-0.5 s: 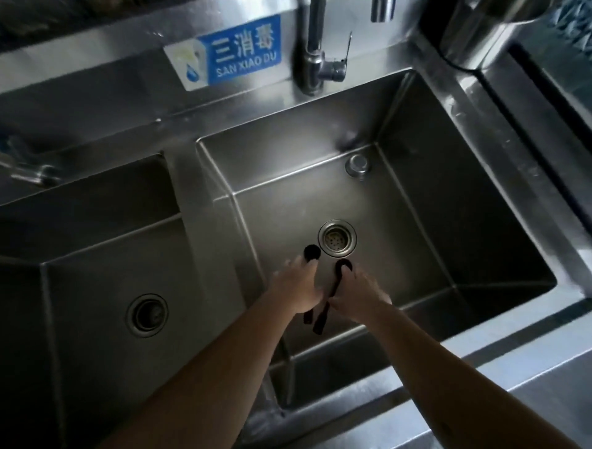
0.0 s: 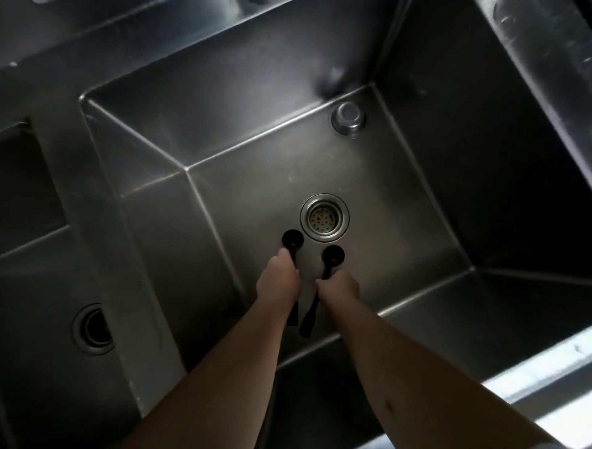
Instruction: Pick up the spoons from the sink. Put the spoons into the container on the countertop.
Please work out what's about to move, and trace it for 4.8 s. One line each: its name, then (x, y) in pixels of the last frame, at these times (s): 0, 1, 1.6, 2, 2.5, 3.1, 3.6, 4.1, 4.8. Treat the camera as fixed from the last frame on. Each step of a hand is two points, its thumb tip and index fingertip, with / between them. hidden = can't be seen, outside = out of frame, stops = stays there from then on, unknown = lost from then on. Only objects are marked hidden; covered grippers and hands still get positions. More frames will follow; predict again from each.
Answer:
dark long-handled measuring spoon: (293, 276) (242, 331) outside outside outside hidden hidden hidden hidden
dark long-handled measuring spoon: (320, 289) (317, 316) outside outside hidden hidden hidden hidden hidden
left hand: (299, 270)/(287, 263) (250, 302)/(259, 308) outside outside unknown
right hand: (316, 281)/(325, 283) (308, 287)/(298, 296) outside outside unknown

